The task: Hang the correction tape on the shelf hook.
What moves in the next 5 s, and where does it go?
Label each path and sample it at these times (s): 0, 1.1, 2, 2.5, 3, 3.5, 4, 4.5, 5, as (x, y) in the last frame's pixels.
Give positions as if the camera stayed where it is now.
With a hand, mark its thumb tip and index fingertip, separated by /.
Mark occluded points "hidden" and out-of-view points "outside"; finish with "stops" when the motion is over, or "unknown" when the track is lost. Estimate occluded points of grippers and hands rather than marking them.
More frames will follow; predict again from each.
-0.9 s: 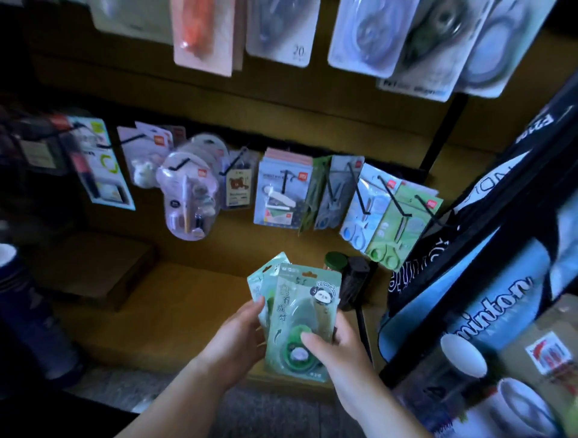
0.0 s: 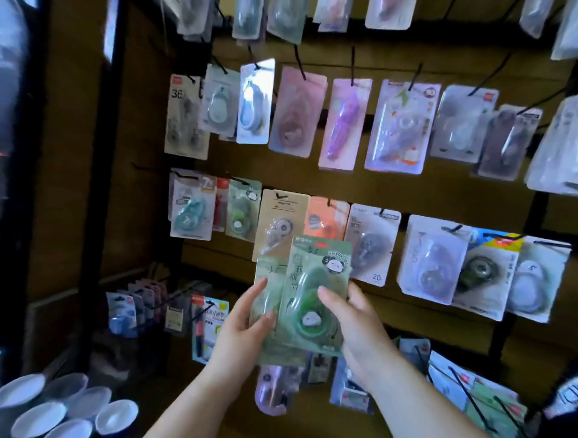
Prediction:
green correction tape package: (313, 294) (218, 205) (227, 211) (231, 211) (227, 205) hidden hidden hidden hidden
green correction tape package: (271, 307) (201, 252) (210, 256) (186, 259) (174, 244) (211, 214) (222, 208) (219, 207) (217, 206)
left hand: (273, 307)/(277, 276) (202, 235)/(191, 222) (206, 241)/(202, 232) (183, 251)/(175, 238) (171, 237)/(156, 222) (204, 218)/(190, 199) (210, 219)/(204, 205) (201, 213)/(193, 197) (203, 216)/(195, 198)
right hand: (312, 290)/(311, 280) (226, 186)/(226, 203) (246, 186)/(240, 196) (252, 189)/(251, 201) (218, 210)/(222, 230) (228, 182)/(227, 189) (244, 177)/(243, 180) (243, 180)/(242, 183) (243, 182)/(241, 185)

